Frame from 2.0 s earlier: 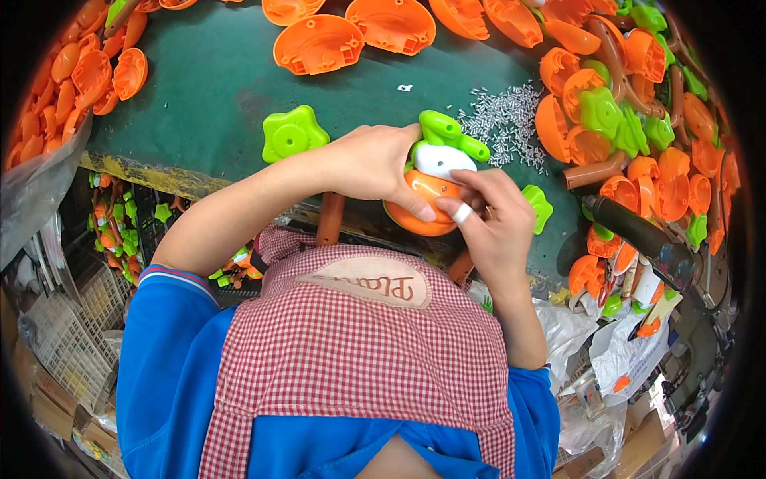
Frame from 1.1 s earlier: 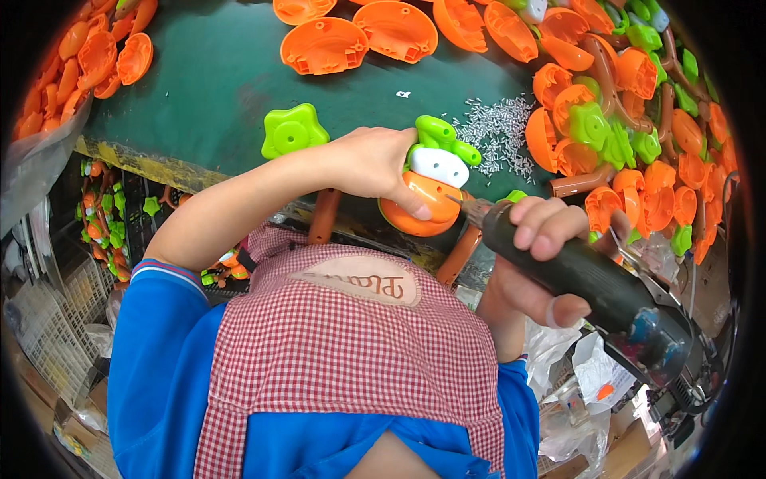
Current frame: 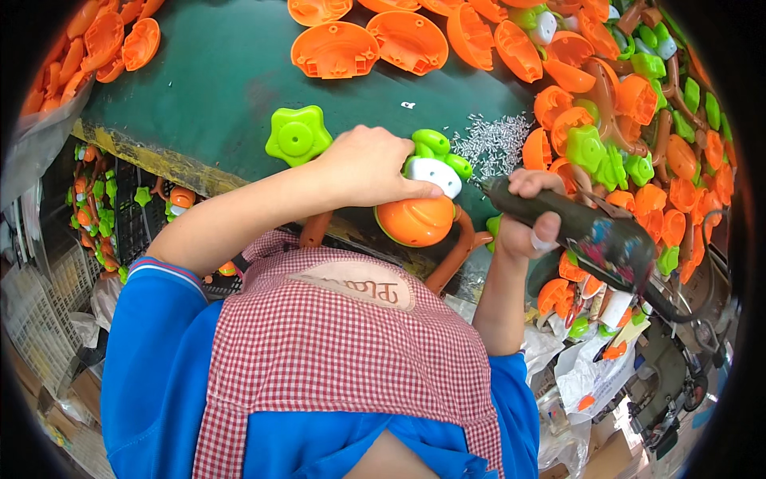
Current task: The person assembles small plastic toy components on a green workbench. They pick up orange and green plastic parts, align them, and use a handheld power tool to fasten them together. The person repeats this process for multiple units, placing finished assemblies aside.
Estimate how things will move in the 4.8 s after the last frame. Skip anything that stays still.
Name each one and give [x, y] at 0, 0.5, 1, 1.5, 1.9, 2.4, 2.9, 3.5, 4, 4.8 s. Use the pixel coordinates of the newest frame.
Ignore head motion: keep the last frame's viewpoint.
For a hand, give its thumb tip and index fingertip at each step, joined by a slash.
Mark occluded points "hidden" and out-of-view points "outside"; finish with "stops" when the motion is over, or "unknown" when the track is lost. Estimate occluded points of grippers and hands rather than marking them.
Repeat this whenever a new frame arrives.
assembled orange and green toy with brown handles: [419, 208] [414, 213] [414, 213] [423, 222] [428, 220] [437, 213] [424, 206] [429, 204] [428, 208] [420, 204]
black electric screwdriver: [572, 228] [605, 261] [607, 266] [567, 325] [554, 289] [585, 312] [544, 353] [495, 352] [600, 194] [614, 241]
left hand: [428, 202]/[398, 162] [474, 178]/[478, 168] [476, 183]/[481, 174] [456, 203]/[457, 190] [464, 196]/[461, 189] [436, 223]/[435, 207] [403, 231]/[444, 195] [409, 235]/[436, 204] [415, 225]/[440, 186] [463, 158]/[467, 146]
right hand: [556, 227]/[584, 163] [611, 314]/[648, 218] [610, 317]/[648, 214] [527, 363]/[594, 241] [509, 307]/[542, 228] [578, 388]/[641, 257] [510, 415]/[602, 289] [425, 364]/[450, 279] [578, 211]/[597, 118] [616, 293]/[644, 169]

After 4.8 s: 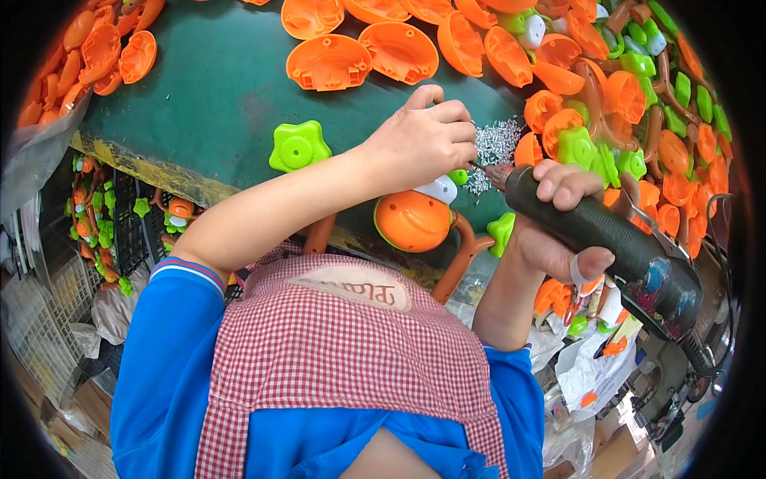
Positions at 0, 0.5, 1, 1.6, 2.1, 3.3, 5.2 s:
assembled orange and green toy with brown handles: [415, 212] [418, 209] [415, 212] [457, 246] [153, 193] hidden hidden
black electric screwdriver: [604, 242] [564, 292] [520, 245] [574, 346] [599, 317] [616, 262] [616, 262]
brown branch handle with green star: hidden hidden hidden hidden hidden [585, 98] [480, 243]
left hand: [457, 165]/[460, 154] [403, 240]/[401, 168] [409, 232]/[405, 173] [448, 264]/[463, 198] [118, 186]/[120, 146] [507, 36]/[527, 23] [349, 216]/[364, 208]
right hand: [607, 292]/[633, 171] [538, 381]/[590, 201] [435, 287]/[455, 186] [543, 411]/[621, 301] [598, 348]/[619, 283] [588, 116]/[596, 112] [471, 257]/[465, 245]

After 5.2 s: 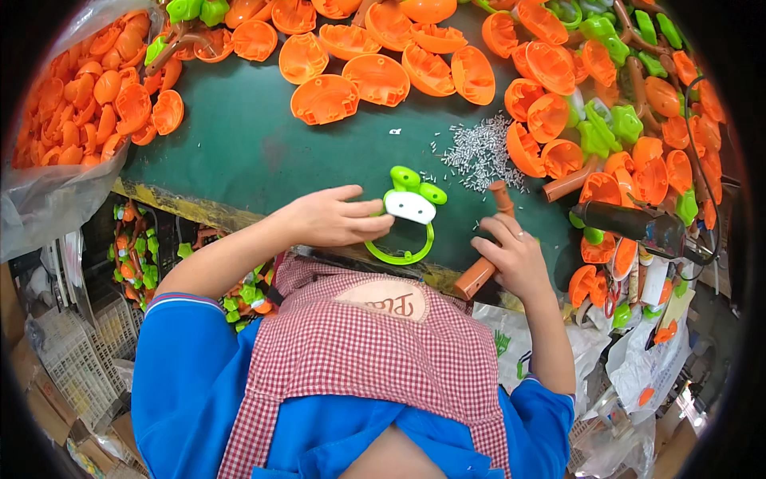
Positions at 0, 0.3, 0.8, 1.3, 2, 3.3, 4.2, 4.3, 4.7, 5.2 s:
green ring with white face: [403, 220] [403, 217] [405, 197] [424, 206] [428, 194] [416, 209] [415, 189] [415, 195] [418, 189] [419, 203]
brown branch handle with green star: [497, 239] [492, 233] [491, 247] [475, 244] [465, 221] [469, 227] [489, 216] stops
brown branch handle with green star: hidden hidden hidden hidden hidden [336, 203] [325, 187] [325, 187] [325, 187] [337, 225]
orange half shell, hollow side up: hidden hidden hidden hidden hidden hidden [424, 237] [435, 245] [476, 235] [461, 259]
left hand: [367, 232]/[379, 223] [374, 255]/[376, 248] [384, 245]/[386, 236] [387, 246]/[382, 240] [194, 97]/[198, 84] [340, 224]/[328, 208] [376, 207]/[396, 201] [394, 223]/[412, 217] [411, 223]/[419, 205] [429, 188]/[414, 180]
right hand: [492, 257]/[481, 243] [499, 245]/[495, 218] [493, 238]/[488, 216] [483, 235]/[468, 219] [440, 244]/[429, 234] [420, 257]/[411, 251] [462, 214]/[458, 184] [456, 225]/[450, 200] [487, 238]/[497, 210] [481, 249]/[475, 228]

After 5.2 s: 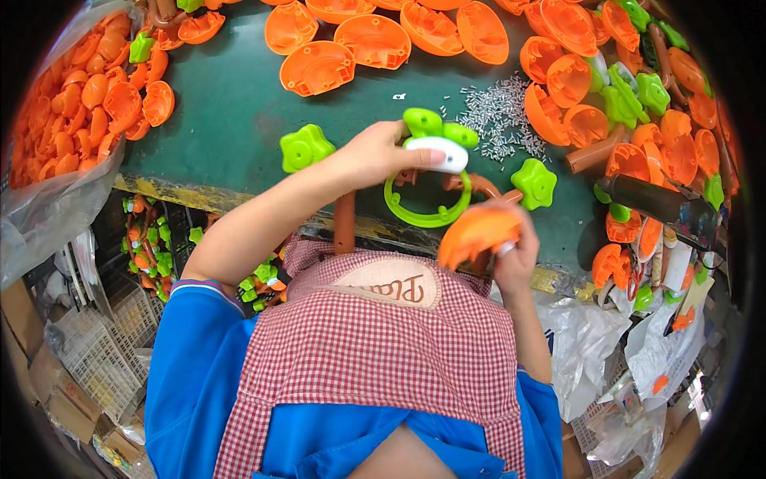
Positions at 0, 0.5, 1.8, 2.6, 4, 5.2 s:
black electric screwdriver: [658, 206] [658, 206] [658, 206] [658, 206] [658, 206] [531, 243]
green ring with white face: [431, 174] [423, 162] [429, 163] [436, 162] [440, 164] [453, 165]
brown branch handle with green star: [505, 201] [500, 188] [524, 191] [506, 197] [484, 226] [474, 248]
brown branch handle with green star: [342, 201] [336, 187] [344, 199] [341, 205] [342, 204] [349, 215]
orange half shell, hollow side up: [479, 235] [416, 214] [412, 196] hidden hidden hidden
orange domed shell with screw holes: hidden hidden [461, 186] [428, 197] [433, 199] [439, 204]
left hand: [441, 157]/[425, 148] [424, 120]/[422, 147] [437, 153]/[423, 149] [433, 204]/[433, 146] [430, 213]/[423, 148] [440, 216]/[417, 160]
right hand: [500, 224]/[493, 200] [441, 220]/[427, 195] [448, 219]/[480, 164] [419, 230]/[439, 176] [484, 186]/[489, 172] [479, 262]/[542, 138]

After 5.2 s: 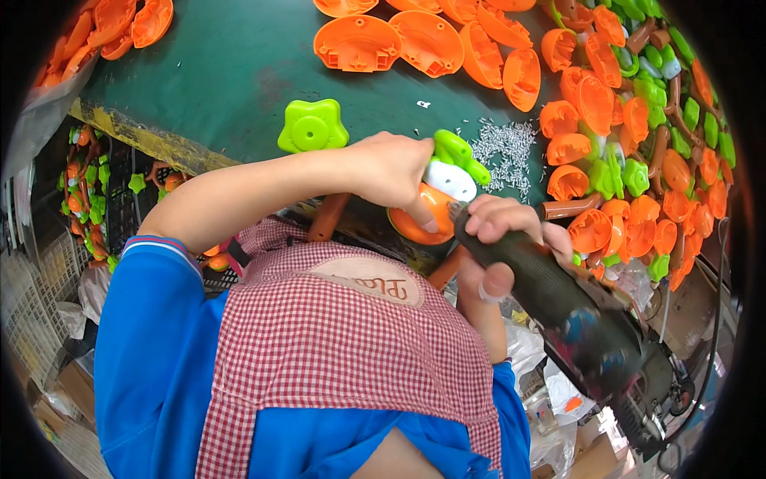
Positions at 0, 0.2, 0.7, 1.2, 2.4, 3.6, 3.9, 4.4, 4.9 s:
black electric screwdriver: [553, 299] [557, 285] [580, 227] [610, 265] [565, 286] [547, 359] [514, 358] [513, 324] [583, 154]
brown branch handle with green star: [450, 266] [452, 262] [469, 241] [473, 238] [459, 255] [467, 245] [479, 228] [507, 233] [474, 243]
brown branch handle with green star: [333, 206] [333, 205] [323, 211] [318, 215] [337, 179] [337, 176] [336, 160] [335, 160] [328, 219]
orange domed shell with screw holes: [424, 216] [424, 214] [416, 220] [415, 215] [436, 228] [435, 213] [433, 209] [431, 211] [427, 214]
left hand: [426, 229]/[410, 166] [428, 227]/[410, 171] [437, 201]/[402, 169] [481, 187]/[484, 176] [451, 219]/[451, 210] [418, 254]/[436, 234] [409, 228]/[444, 201] [411, 230]/[440, 202] [446, 162]/[457, 139]
right hand: [498, 299]/[569, 213] [493, 290]/[545, 196] [552, 214]/[585, 166] [607, 300]/[641, 219] [526, 295]/[560, 199] [528, 407]/[607, 283] [448, 371]/[524, 250] [435, 331]/[457, 239] [552, 142]/[578, 91]

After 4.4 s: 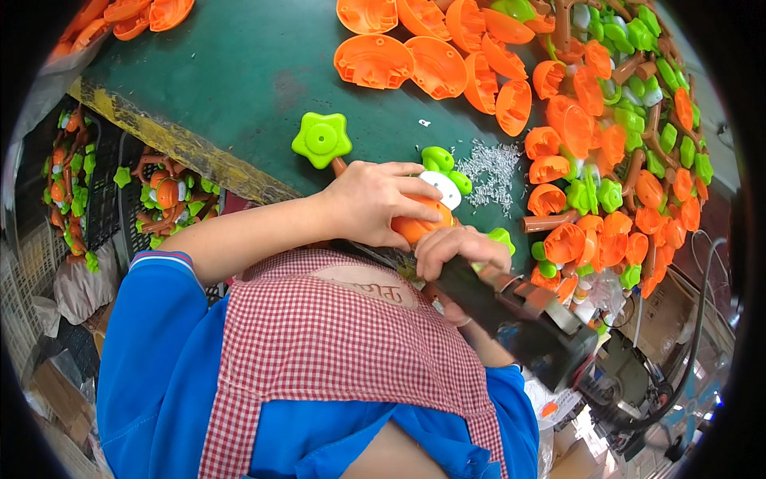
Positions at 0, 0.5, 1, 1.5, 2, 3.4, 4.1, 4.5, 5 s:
black electric screwdriver: [512, 314] [565, 176] [588, 253] [535, 279] [518, 250] [539, 245] [531, 293] [565, 273] [576, 285]
green ring with white face: [440, 189] [454, 195] [454, 195] [441, 181] [432, 169] [449, 184] [451, 186] [457, 195] [458, 201]
brown branch handle with green star: [493, 243] [464, 251] [464, 251] [440, 283] hidden [465, 258] [461, 264] [458, 268] [457, 270]
brown branch handle with green star: [340, 168] [329, 224] [329, 224] [339, 162] [330, 182] [341, 192] [348, 194] [362, 155] [371, 160]
orange domed shell with screw holes: [424, 222] [422, 224] [422, 224] [423, 218] [419, 217] [432, 224] [427, 225] [436, 225] [440, 230]
left hand: [405, 239]/[434, 213] [441, 177]/[454, 157] [450, 191]/[443, 186] [410, 241]/[412, 175] [406, 235]/[404, 192] [413, 243]/[419, 175] [412, 238]/[407, 196] [424, 227]/[438, 188] [425, 232]/[430, 221]
right hand: [440, 326]/[464, 243] [541, 164]/[564, 120] [589, 304]/[619, 190] [468, 293]/[509, 173] [453, 282]/[446, 178] [571, 335]/[588, 179] [436, 278]/[485, 217] [534, 296]/[577, 183] [584, 364]/[617, 214]

